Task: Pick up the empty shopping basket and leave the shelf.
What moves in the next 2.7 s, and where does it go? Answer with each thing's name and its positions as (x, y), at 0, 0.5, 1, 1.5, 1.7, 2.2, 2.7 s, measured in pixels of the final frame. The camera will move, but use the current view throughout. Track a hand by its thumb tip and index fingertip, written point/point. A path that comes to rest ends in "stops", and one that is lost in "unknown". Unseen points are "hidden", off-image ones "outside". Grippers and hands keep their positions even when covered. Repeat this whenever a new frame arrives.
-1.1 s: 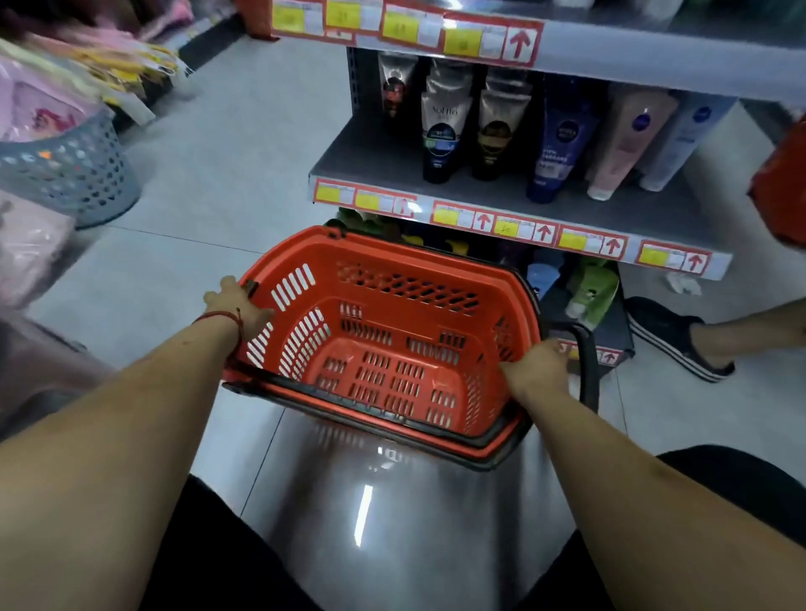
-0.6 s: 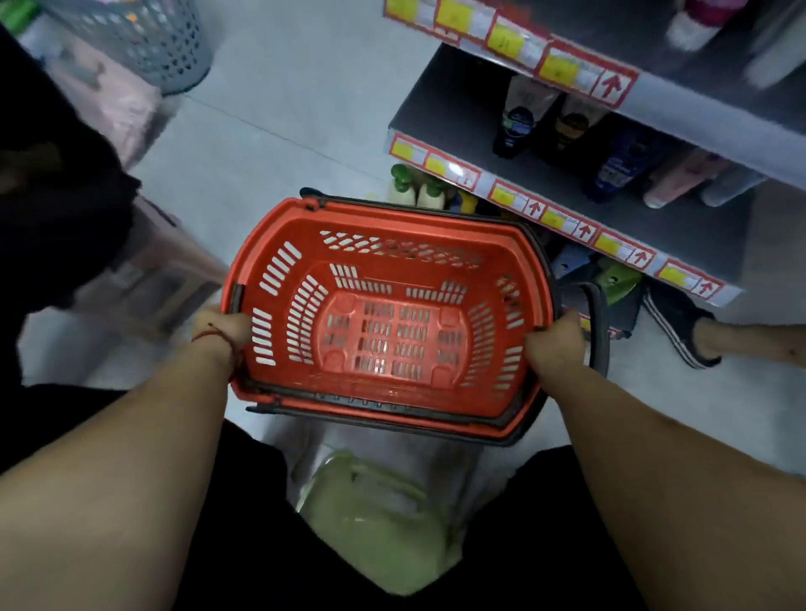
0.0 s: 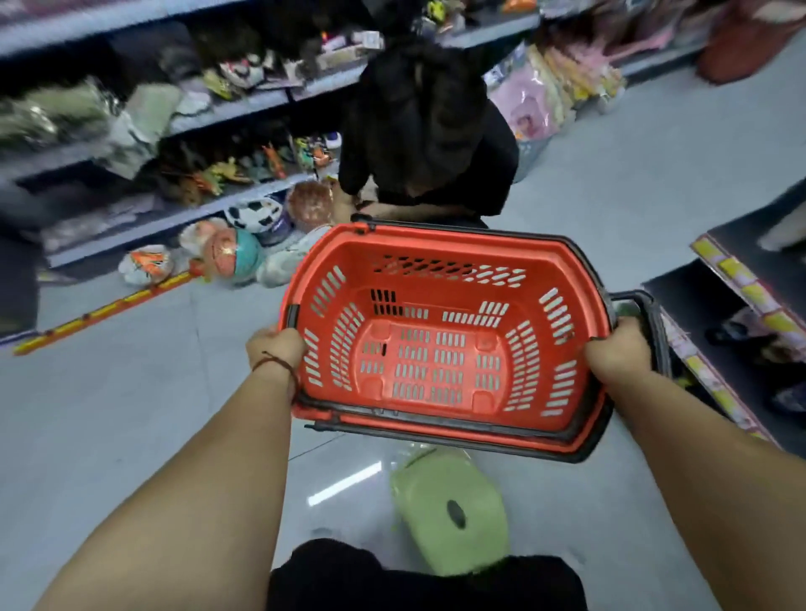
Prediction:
red shopping basket: (441, 343) (172, 352) outside outside outside outside outside
left hand: (293, 346)/(298, 337) (3, 410)/(11, 397) outside outside outside unknown
right hand: (586, 350)/(607, 335) (319, 310)/(344, 287) outside outside outside outside outside

